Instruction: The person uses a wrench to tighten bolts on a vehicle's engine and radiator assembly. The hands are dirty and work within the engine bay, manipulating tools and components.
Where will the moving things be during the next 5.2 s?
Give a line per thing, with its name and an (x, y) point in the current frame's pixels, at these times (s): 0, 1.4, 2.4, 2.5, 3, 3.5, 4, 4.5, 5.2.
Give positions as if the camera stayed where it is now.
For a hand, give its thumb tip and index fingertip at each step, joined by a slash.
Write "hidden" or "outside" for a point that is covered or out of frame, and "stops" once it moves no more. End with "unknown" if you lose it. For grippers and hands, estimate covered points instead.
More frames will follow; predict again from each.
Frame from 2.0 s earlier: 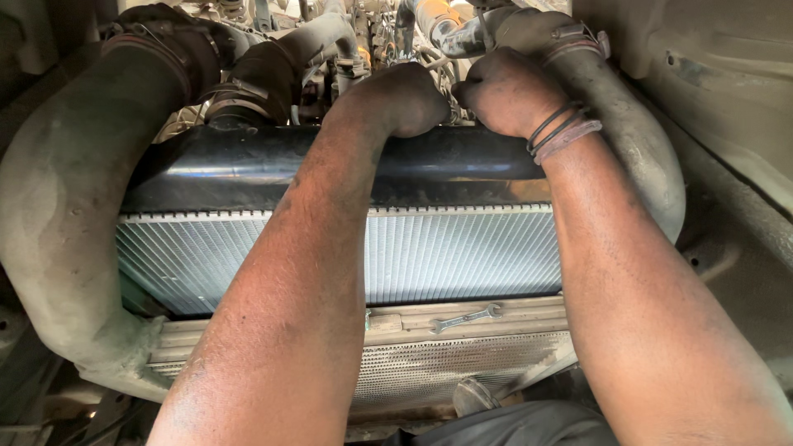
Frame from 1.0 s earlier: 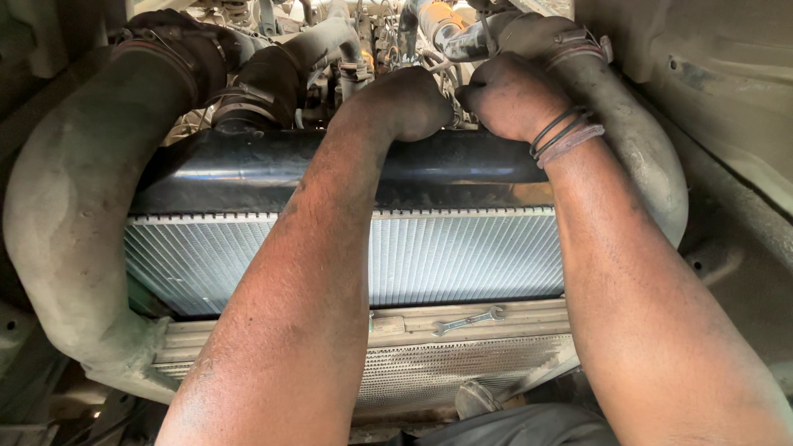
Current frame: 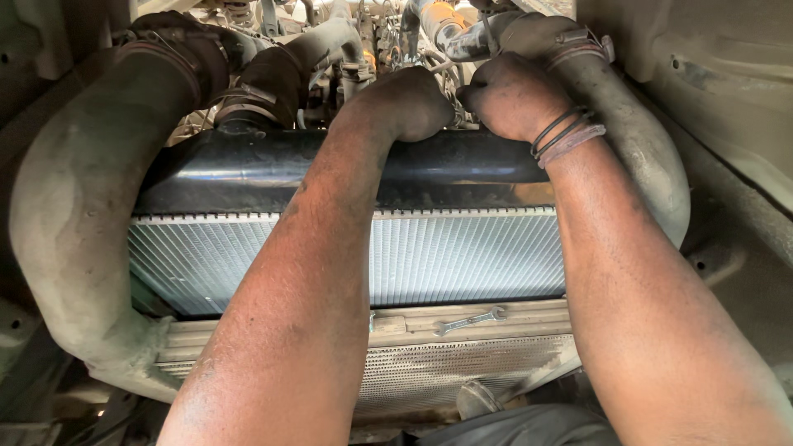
left hand: (434, 116)/(425, 116) (391, 50)/(398, 75) (435, 118)/(422, 118) (432, 117)/(422, 115) (402, 82)/(398, 85) (403, 74)/(391, 79) (399, 102)/(394, 105) (441, 114)/(433, 122) (448, 186)/(436, 185)
right hand: (462, 96)/(479, 98) (536, 26)/(497, 54) (455, 105)/(448, 100) (461, 91)/(450, 92) (473, 96)/(475, 101) (464, 96)/(475, 101) (474, 109)/(481, 115) (529, 108)/(530, 109) (499, 82)/(496, 79)

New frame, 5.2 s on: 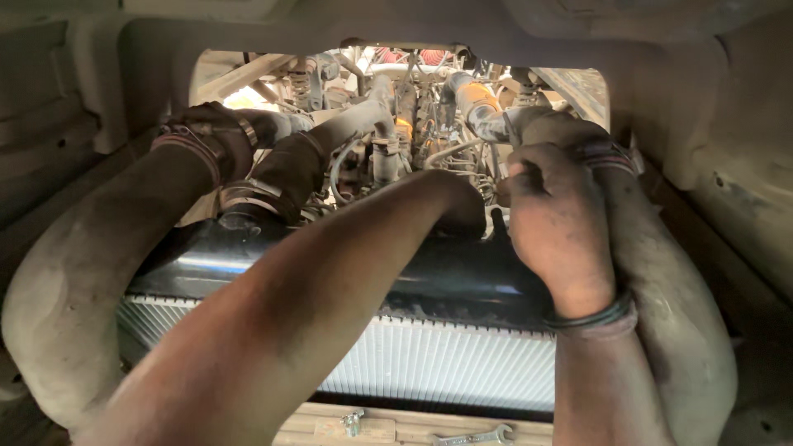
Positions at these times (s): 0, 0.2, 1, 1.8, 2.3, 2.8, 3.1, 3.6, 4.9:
small metal hose clamp: (353, 422) (353, 422) (353, 422) (412, 141) (394, 127) (404, 127) (410, 126) (443, 131) (399, 145)
short black rubber hose: hidden hidden (410, 182) (431, 148) (417, 147) (412, 149) (411, 143) hidden (392, 158)
left hand: (462, 239)/(451, 235) (466, 214)/(453, 212) (437, 118)/(427, 147) (412, 106)/(427, 121) (420, 111)/(428, 119) (420, 114)/(432, 120) (446, 98)/(441, 109) (440, 107)/(427, 120) (404, 107)/(408, 112)
right hand: (516, 167)/(514, 163) (503, 173)/(505, 170) (357, 405)/(369, 360) (443, 168)/(456, 143) (424, 153)/(449, 136) (418, 148)/(454, 137) (414, 147)/(453, 140) (414, 160)/(437, 156) (414, 145)/(410, 139)

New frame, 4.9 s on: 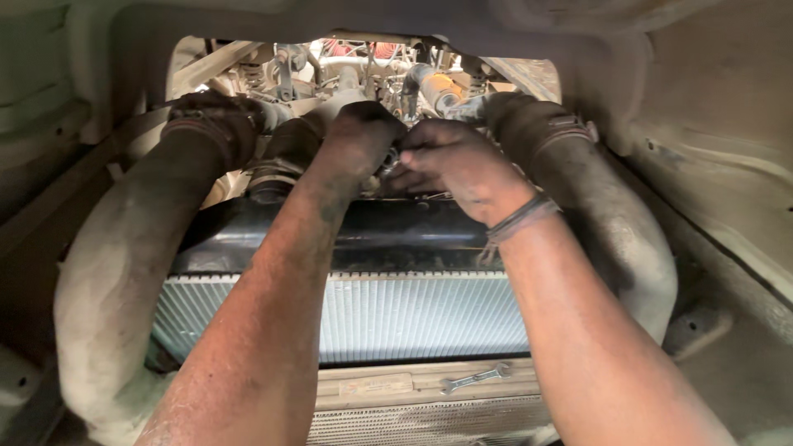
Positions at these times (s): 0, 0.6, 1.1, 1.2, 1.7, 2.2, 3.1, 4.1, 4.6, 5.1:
small metal hose clamp: (390, 160) (399, 159) (404, 163) (404, 155) stops
short black rubber hose: (387, 170) (398, 170) (408, 177) (406, 169) (401, 163) (398, 165) stops
left hand: (397, 122)/(400, 126) (397, 140)/(405, 147) (407, 141)/(408, 158) (412, 135)/(418, 158) (406, 128)/(415, 147) (405, 128)/(414, 146) (412, 133)/(411, 156) stops
right hand: (407, 157)/(403, 152) (411, 156)/(405, 151) (417, 153)/(414, 146) (419, 150)/(416, 144) (420, 145)/(414, 139) (417, 145)/(410, 139) (417, 152)/(415, 154) stops

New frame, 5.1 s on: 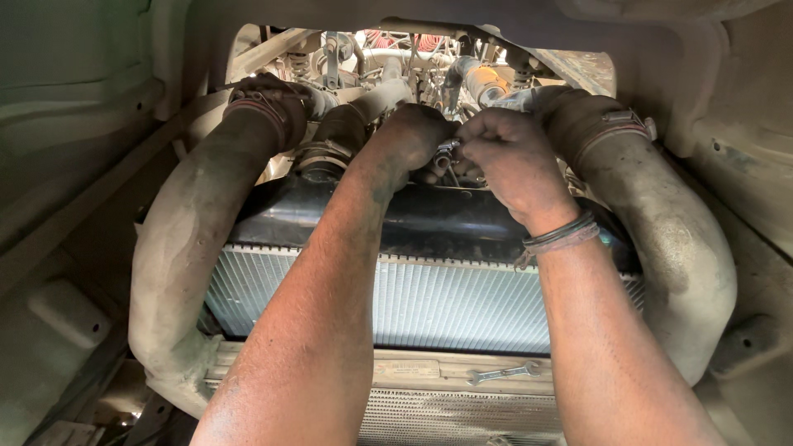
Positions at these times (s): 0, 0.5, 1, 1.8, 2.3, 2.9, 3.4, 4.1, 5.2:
small metal hose clamp: (447, 147) (448, 147) (446, 147) (444, 149) (440, 144) (447, 135) (445, 141) (415, 107) (410, 103)
short black rubber hose: (441, 164) (442, 162) (443, 163) (441, 164) (437, 160) (440, 156) (444, 158) (415, 123) (411, 123)
left hand: (458, 125)/(455, 147) (458, 127)/(456, 149) (457, 129)/(456, 147) (454, 129)/(453, 145) (448, 121)/(450, 138) (455, 113)/(451, 131) (459, 115)/(455, 129) (413, 86)/(420, 95) (398, 80)/(413, 87)
right hand: (465, 147)/(459, 142) (468, 142)/(463, 140) (459, 144)/(459, 141) (453, 142)/(460, 144) (449, 136)/(456, 139) (398, 361)/(390, 357) (561, 133)/(570, 126) (468, 80)/(479, 87) (453, 102)/(426, 65)

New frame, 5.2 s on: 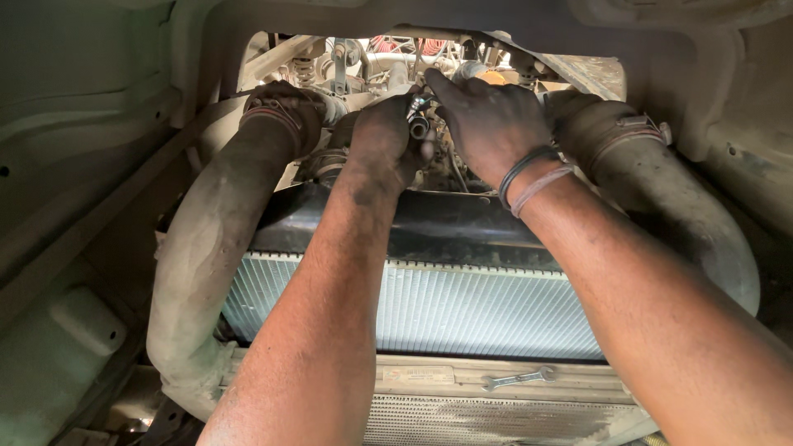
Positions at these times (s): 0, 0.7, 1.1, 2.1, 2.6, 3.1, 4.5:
small metal hose clamp: (418, 109) (421, 113) (421, 109) (433, 121) (439, 126) hidden hidden
short black rubber hose: (419, 129) (420, 133) (419, 132) (429, 141) (434, 146) hidden (415, 133)
long offset ring wrench: hidden hidden hidden (441, 159) (358, 97) (307, 58) (495, 199)
left hand: (405, 86)/(421, 93) (411, 90)/(425, 93) (409, 96)/(427, 94) (420, 87)/(423, 93) (443, 107)/(441, 111) (408, 84)/(430, 90) (392, 81)/(408, 104)
right hand: (461, 107)/(434, 72) (473, 120)/(434, 76) (468, 115)/(429, 71) (425, 199)/(418, 173) (421, 17)/(401, 1) (311, 83)/(332, 78) (445, 223)/(450, 194)

